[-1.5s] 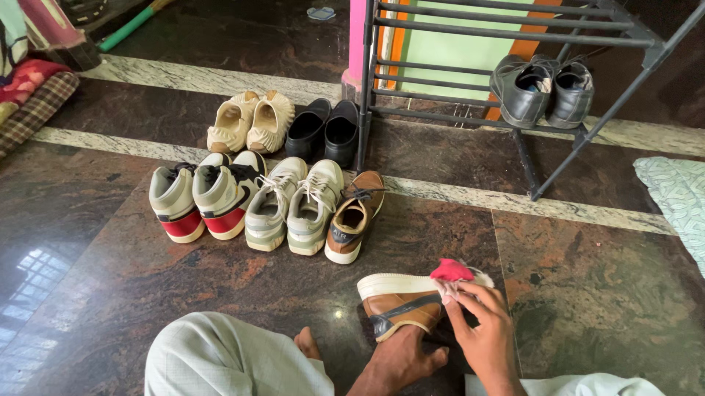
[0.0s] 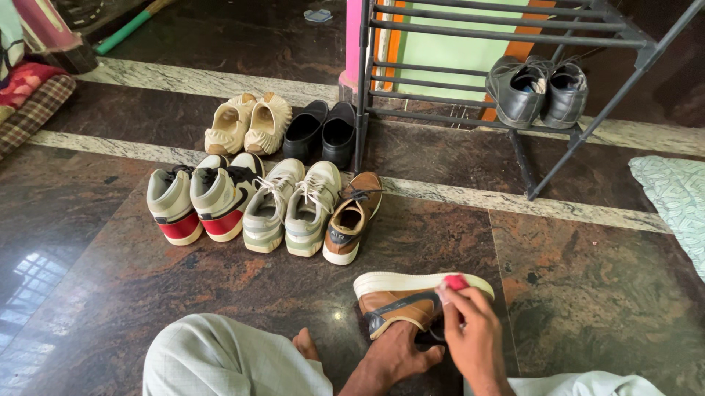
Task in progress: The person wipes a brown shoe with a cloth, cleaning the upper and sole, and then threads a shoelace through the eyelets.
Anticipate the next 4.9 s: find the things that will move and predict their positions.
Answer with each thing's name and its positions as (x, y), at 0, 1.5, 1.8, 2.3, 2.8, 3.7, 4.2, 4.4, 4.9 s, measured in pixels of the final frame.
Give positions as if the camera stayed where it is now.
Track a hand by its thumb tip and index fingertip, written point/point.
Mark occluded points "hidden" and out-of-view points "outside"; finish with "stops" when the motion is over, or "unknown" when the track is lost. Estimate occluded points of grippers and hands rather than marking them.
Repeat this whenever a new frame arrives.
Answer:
brown sneaker with white sole: (416, 299) (420, 301) (422, 301) (421, 301) (436, 295) (436, 293) (418, 298) (420, 297) (418, 287)
red and white cloth: (453, 286) (479, 281) (488, 287) (473, 278) (405, 280) (411, 284) (472, 272) (485, 273) (432, 275)
left hand: (439, 356)/(433, 314) (444, 358)/(435, 318) (445, 357)/(435, 316) (455, 333)/(446, 318) (433, 369)/(431, 342) (432, 362)/(430, 342) (445, 336)/(432, 301) (443, 328)/(436, 304) (406, 290)/(424, 301)
right hand: (447, 302)/(443, 287) (476, 299)/(477, 292) (497, 301)/(491, 294) (472, 297)/(467, 287) (413, 312)/(406, 291) (410, 313)/(411, 300) (476, 295)/(481, 279) (486, 290)/(494, 272) (440, 307)/(433, 287)

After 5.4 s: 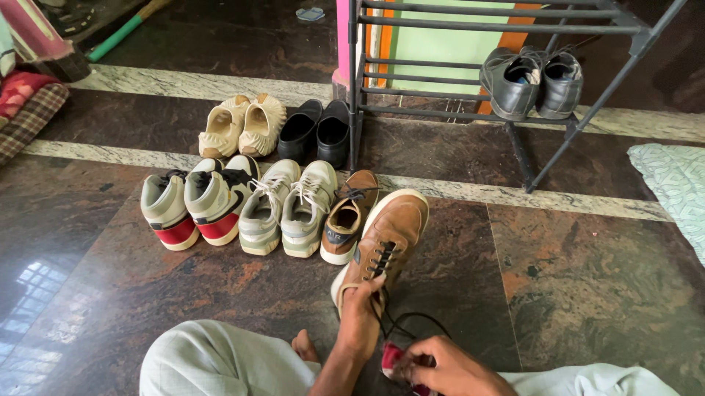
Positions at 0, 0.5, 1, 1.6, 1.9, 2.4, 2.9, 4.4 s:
brown sneaker with white sole: (386, 247) (408, 277) (405, 282) (418, 291) (422, 293) (418, 297) (420, 292) (449, 290)
red and white cloth: (397, 362) (439, 271) (417, 274) (481, 272) (465, 274) (450, 275) (483, 270) (512, 271)
left hand: (376, 285)/(377, 259) (423, 335)/(425, 300) (431, 336)/(431, 303) (443, 345)/(435, 299) (445, 346)/(440, 296) (442, 353)/(431, 308) (442, 343)/(432, 297) (417, 305)/(438, 296)
right hand: (406, 374)/(405, 370) (429, 301)/(433, 288) (418, 309)/(422, 299) (480, 290)/(482, 276) (470, 292)/(473, 280) (451, 296)/(453, 283) (492, 290)/(491, 274) (510, 284)/(525, 268)

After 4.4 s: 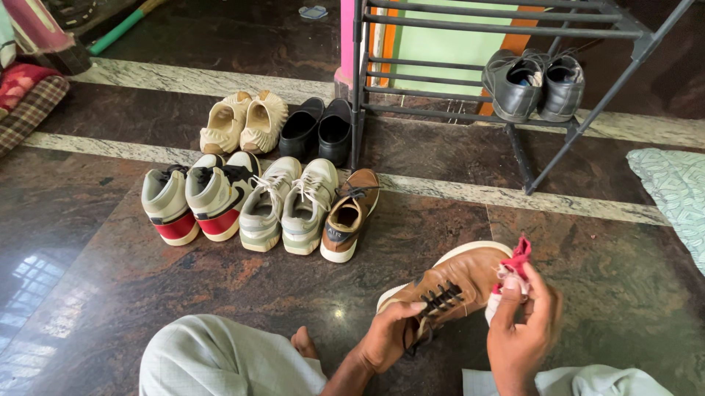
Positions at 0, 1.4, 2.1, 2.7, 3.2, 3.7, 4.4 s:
brown sneaker with white sole: (449, 288) (438, 266) (438, 267) (434, 266) stops
red and white cloth: (512, 270) (425, 300) (441, 304) (426, 306) (441, 309) (430, 315) (452, 317)
left hand: (418, 303)/(439, 294) (397, 281)/(420, 277) (400, 302)/(413, 292) (400, 297)/(408, 297) (398, 297)/(410, 294) (406, 307)/(415, 303) (403, 304)/(405, 308)
right hand: (510, 283)/(526, 266) (415, 311)/(424, 300) (446, 294)/(437, 297) (416, 306)/(425, 299) (446, 292)/(440, 292) (421, 305)/(423, 302) (440, 301)/(444, 299)

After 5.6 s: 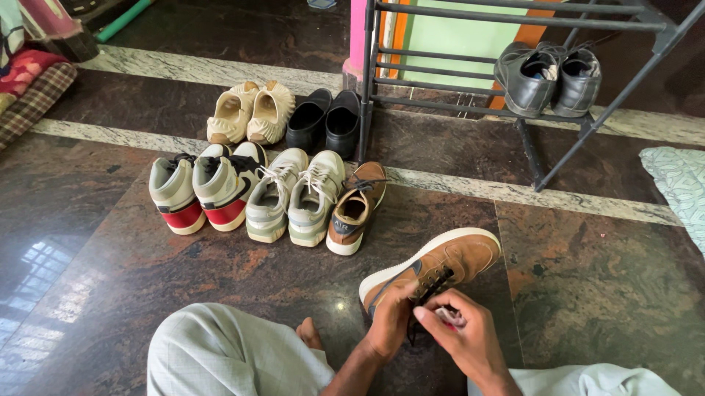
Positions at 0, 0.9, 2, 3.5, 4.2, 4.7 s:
brown sneaker with white sole: (434, 271) (447, 271) (424, 253) (418, 251) (430, 260) (433, 259)
red and white cloth: (448, 318) (481, 289) (420, 302) (426, 291) (447, 285) (429, 288)
left hand: (410, 286)/(431, 289) (426, 285)/(440, 281) (409, 283)/(415, 278) (403, 286)/(407, 269) (407, 308)/(414, 281) (407, 309)/(415, 282)
right hand: (420, 312)/(426, 311) (479, 293)/(501, 266) (425, 316)/(425, 301) (431, 309)/(438, 289) (445, 290)/(456, 278) (427, 296)/(440, 283)

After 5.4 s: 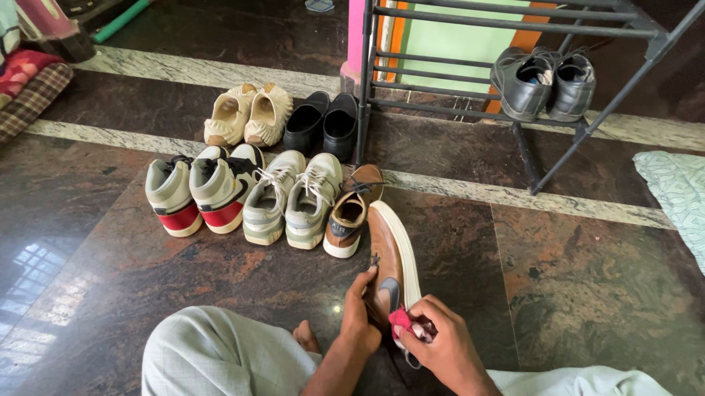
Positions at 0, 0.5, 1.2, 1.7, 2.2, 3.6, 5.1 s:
brown sneaker with white sole: (392, 270) (401, 280) (423, 289) (414, 287) (415, 329) (408, 312) (420, 284)
red and white cloth: (404, 323) (426, 303) (441, 303) (452, 299) (471, 296) (473, 291) (442, 286)
left hand: (370, 270)/(386, 274) (377, 271)/(387, 300) (393, 279)/(394, 300) (393, 273)/(382, 294) (407, 299)/(381, 302) (359, 280)/(348, 293) (389, 265)/(398, 277)
right hand: (400, 330)/(412, 321) (423, 306)/(435, 296) (432, 306)/(449, 306) (447, 296)/(461, 295) (464, 291)/(456, 292) (467, 287)/(487, 282) (448, 296)/(449, 285)

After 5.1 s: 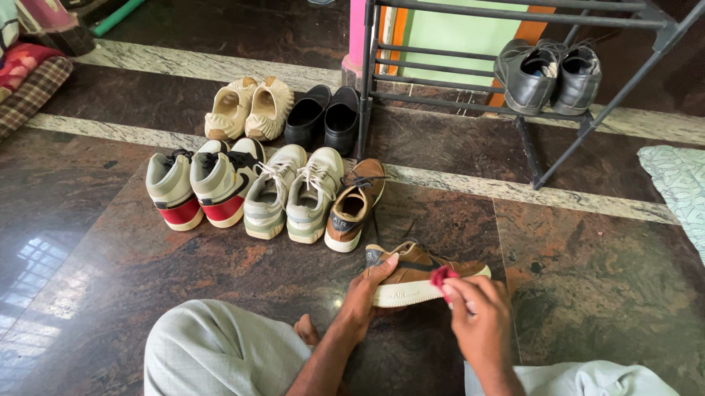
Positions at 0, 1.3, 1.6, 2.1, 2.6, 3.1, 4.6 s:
red and white cloth: (443, 279) (425, 286) (393, 295) (449, 293) (408, 302) (390, 307) (431, 301)
left hand: (390, 258)/(399, 271) (393, 262)/(399, 272) (385, 258)/(404, 266) (384, 255)/(404, 268) (387, 256)/(410, 267) (406, 273)/(420, 281) (402, 270)/(405, 277)
right hand: (449, 289)/(450, 279) (434, 292)/(434, 266) (394, 309)/(396, 286) (459, 288)/(459, 274) (414, 303)/(412, 288) (390, 310)/(393, 297) (442, 294)/(443, 282)

